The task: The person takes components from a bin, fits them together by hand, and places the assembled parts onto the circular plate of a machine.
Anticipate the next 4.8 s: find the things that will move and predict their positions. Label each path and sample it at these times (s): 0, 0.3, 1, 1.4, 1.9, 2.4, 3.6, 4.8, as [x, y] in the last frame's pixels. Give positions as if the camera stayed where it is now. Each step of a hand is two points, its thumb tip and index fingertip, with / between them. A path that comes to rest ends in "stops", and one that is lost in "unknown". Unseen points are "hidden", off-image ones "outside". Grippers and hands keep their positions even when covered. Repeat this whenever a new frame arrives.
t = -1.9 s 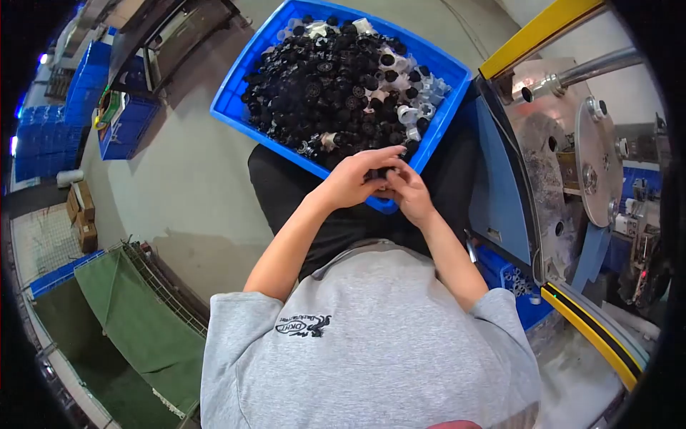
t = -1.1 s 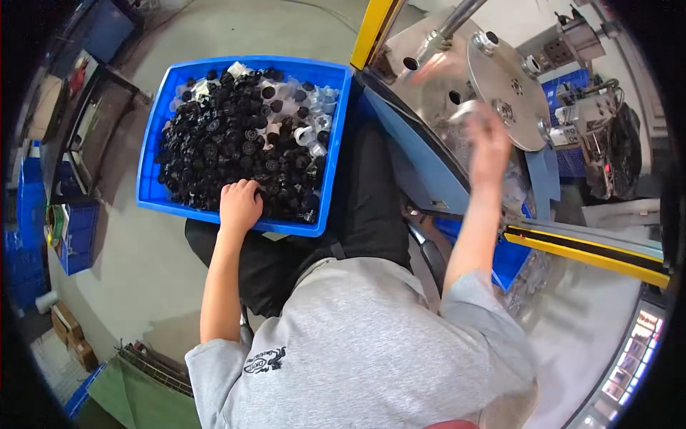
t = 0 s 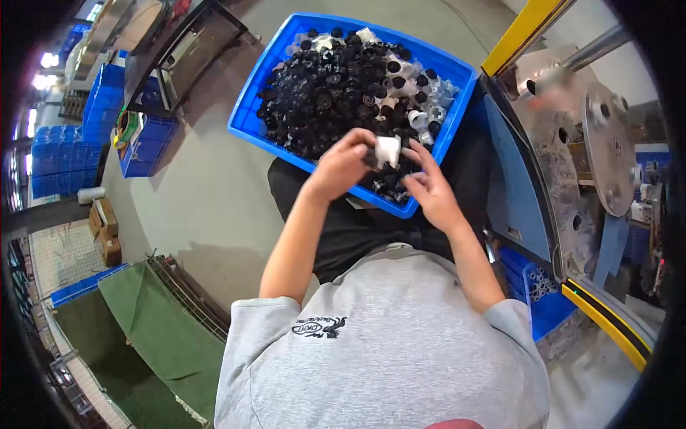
white plastic housing: [388, 151] [423, 172] [438, 180] [619, 173] [608, 169] [614, 172] hidden hidden
black round plastic insert: [370, 158] [388, 177] [443, 180] [623, 176] [613, 170] [621, 173] hidden hidden
white plastic housing: hidden hidden hidden hidden hidden [357, 149] [403, 196] [607, 167]
black round plastic insert: hidden hidden hidden hidden hidden [348, 150] [393, 189] [614, 166]
left hand: [361, 149]/[370, 141] [390, 186]/[392, 171] [398, 188]/[402, 166] [360, 169]/[356, 151] [363, 167]/[353, 152] [361, 156]/[354, 139] [399, 195]/[402, 172] [373, 174]/[365, 163]
right hand: [408, 182]/[408, 159] [413, 179]/[414, 152] [438, 184]/[434, 167] [621, 171]/[621, 163] [614, 168]/[614, 162] [479, 169]/[482, 155] [408, 180]/[399, 169] [527, 115]/[530, 101]

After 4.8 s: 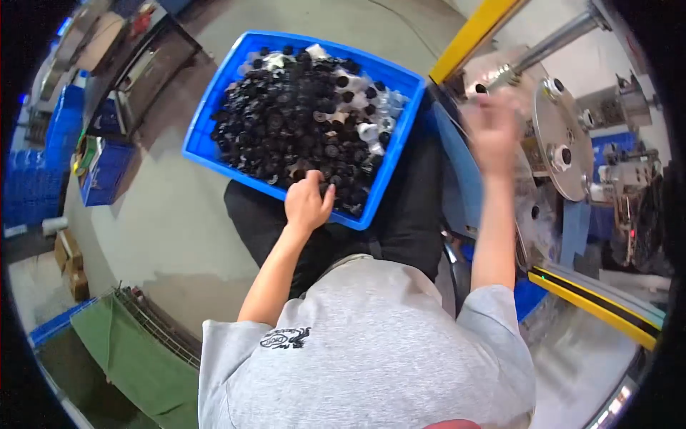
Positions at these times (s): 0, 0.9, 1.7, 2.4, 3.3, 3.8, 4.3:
white plastic housing: hidden [343, 194] [565, 154] [561, 160] hidden hidden hidden
white plastic housing: hidden hidden hidden hidden hidden [390, 130] [414, 178]
black round plastic insert: hidden hidden hidden hidden hidden [375, 124] [421, 177]
left hand: [326, 189]/[317, 179] [340, 205]/[336, 183] [338, 187]/[342, 171] [339, 184]/[343, 171] [333, 184]/[335, 169] [375, 147]/[378, 128] [369, 141]/[371, 123]
right hand: [475, 118]/[478, 104] [332, 202]/[331, 190] [560, 153]/[566, 151] [571, 152]/[568, 154] [372, 145]/[374, 140] [386, 147]/[385, 135] [404, 179]/[402, 170]

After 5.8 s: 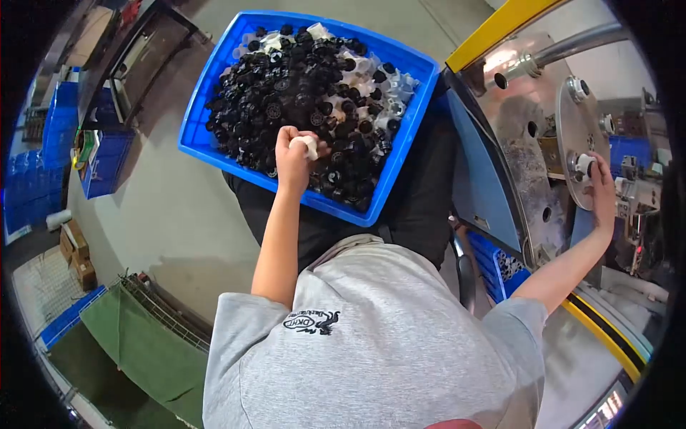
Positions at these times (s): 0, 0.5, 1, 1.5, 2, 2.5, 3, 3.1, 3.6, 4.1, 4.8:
white plastic housing: [305, 146] [343, 132] [347, 154] [373, 187] [504, 151] [579, 167] [580, 168] [580, 167] hidden hidden hidden
white plastic housing: hidden hidden hidden hidden hidden hidden [336, 147] [332, 143] [368, 178] [381, 177] [456, 180]
black round plastic insert: hidden hidden hidden hidden hidden hidden hidden hidden hidden [360, 179] [464, 180]
left hand: [312, 148]/[316, 135] [342, 136]/[352, 125] [363, 160]/[363, 148] [384, 194]/[381, 157] [365, 144]/[378, 126] [335, 141]/[341, 133] [332, 160]/[336, 136] [333, 158]/[339, 132] [357, 198]/[373, 178] [365, 192]/[369, 164] [332, 112]/[347, 85]
right hand: [593, 162]/[588, 155] [590, 165]/[592, 160] [391, 187]/[391, 157] [374, 199]/[369, 168] [500, 168]/[514, 148] [586, 168]/[584, 158] [592, 163]/[592, 155] [590, 164]/[594, 160] [378, 166]/[368, 166] [382, 189]/[377, 165] [464, 172]/[464, 163]

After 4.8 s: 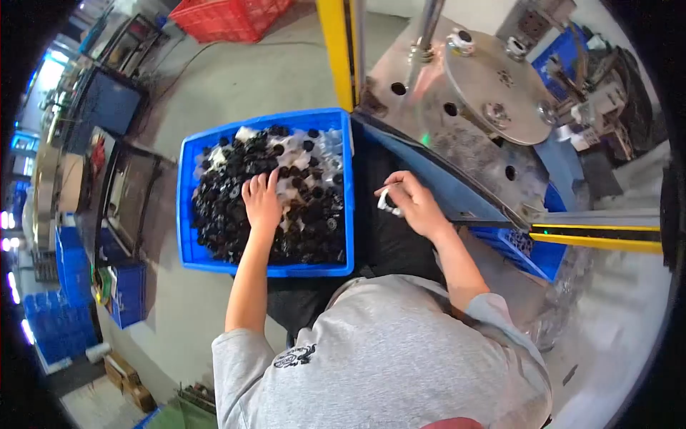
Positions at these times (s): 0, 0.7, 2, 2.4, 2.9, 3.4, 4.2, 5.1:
white plastic housing: [387, 202] [500, 111] hidden hidden hidden hidden hidden hidden
black round plastic insert: [392, 198] [506, 107] hidden hidden hidden hidden hidden hidden
white plastic housing: hidden hidden [310, 237] [332, 226] [495, 109] [500, 112] hidden hidden
black round plastic insert: hidden hidden [317, 237] [332, 226] [502, 110] [506, 107] hidden hidden
white plastic housing: hidden hidden hidden hidden hidden [302, 197] [303, 231] [309, 236]
black round plastic insert: hidden hidden hidden hidden hidden hidden [276, 233] [300, 242]
left hand: [280, 195]/[279, 170] [274, 193]/[272, 172] [321, 239]/[318, 216] [332, 232]/[325, 204] [293, 196]/[289, 178] [298, 206]/[291, 189] [294, 236]/[283, 224] [319, 242]/[309, 226]
right hand: [388, 192]/[388, 184] [518, 97]/[523, 89] [320, 252]/[309, 233] [334, 243]/[326, 222] [498, 116]/[498, 99] [515, 102]/[517, 92] [313, 239]/[300, 220] [312, 232]/[305, 226]

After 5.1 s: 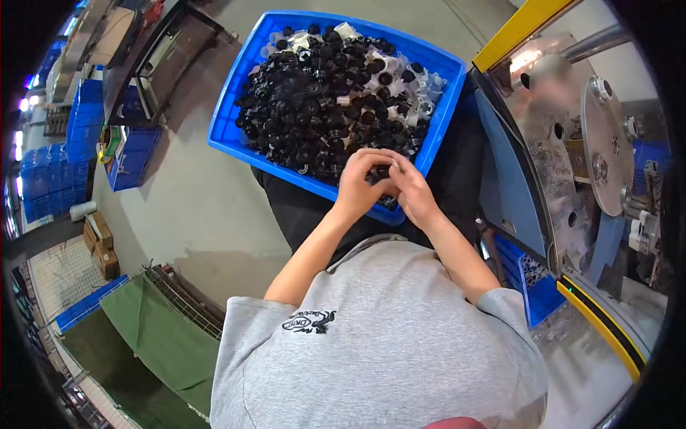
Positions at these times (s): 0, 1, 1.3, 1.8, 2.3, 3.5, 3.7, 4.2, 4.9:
white plastic housing: [390, 172] [604, 172] [605, 174] hidden hidden hidden hidden hidden hidden
black round plastic insert: [378, 173] [611, 172] [612, 172] hidden hidden hidden hidden hidden hidden
white plastic housing: hidden hidden hidden [367, 158] [330, 180] [387, 201] [439, 193] [617, 173] [608, 173]
black round plastic insert: hidden hidden hidden hidden [373, 161] [403, 209] [449, 205] [622, 176] [615, 173]
left hand: [388, 180]/[387, 159] [360, 166]/[367, 148] [357, 162]/[362, 147] [363, 167]/[367, 152] [330, 177]/[321, 155] [378, 151]/[395, 161] [420, 135]/[429, 143] [409, 124]/[413, 113] [410, 115]/[409, 111]
right hand: [390, 167]/[382, 156] [616, 165]/[616, 163] [534, 160]/[540, 150] [390, 186]/[384, 167] [379, 167]/[376, 155] [388, 212]/[382, 182] [427, 210]/[426, 179] [620, 171]/[619, 165] [497, 174]/[500, 160]

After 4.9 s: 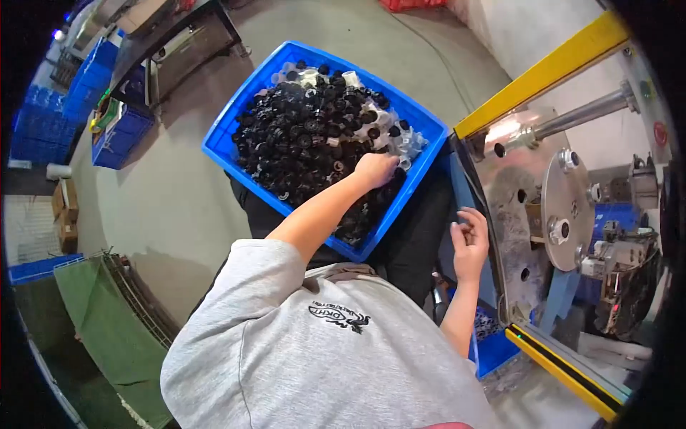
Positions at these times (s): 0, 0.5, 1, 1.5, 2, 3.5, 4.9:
white plastic housing: hidden [366, 214] [423, 215] [480, 216] [559, 228] hidden hidden
white plastic housing: hidden hidden hidden hidden hidden [368, 223] [560, 231]
left hand: [389, 167]/[389, 163] [365, 206]/[372, 202] [374, 217]/[381, 190] [371, 178]/[381, 161] [372, 171]/[370, 167] [360, 224]/[371, 211] [365, 186]/[364, 180]
right hand: [456, 226]/[461, 215] [370, 217]/[370, 195] [379, 207]/[375, 195] [486, 225]/[491, 215] [565, 225]/[572, 222] [354, 224]/[363, 202] [572, 228]/[572, 225]

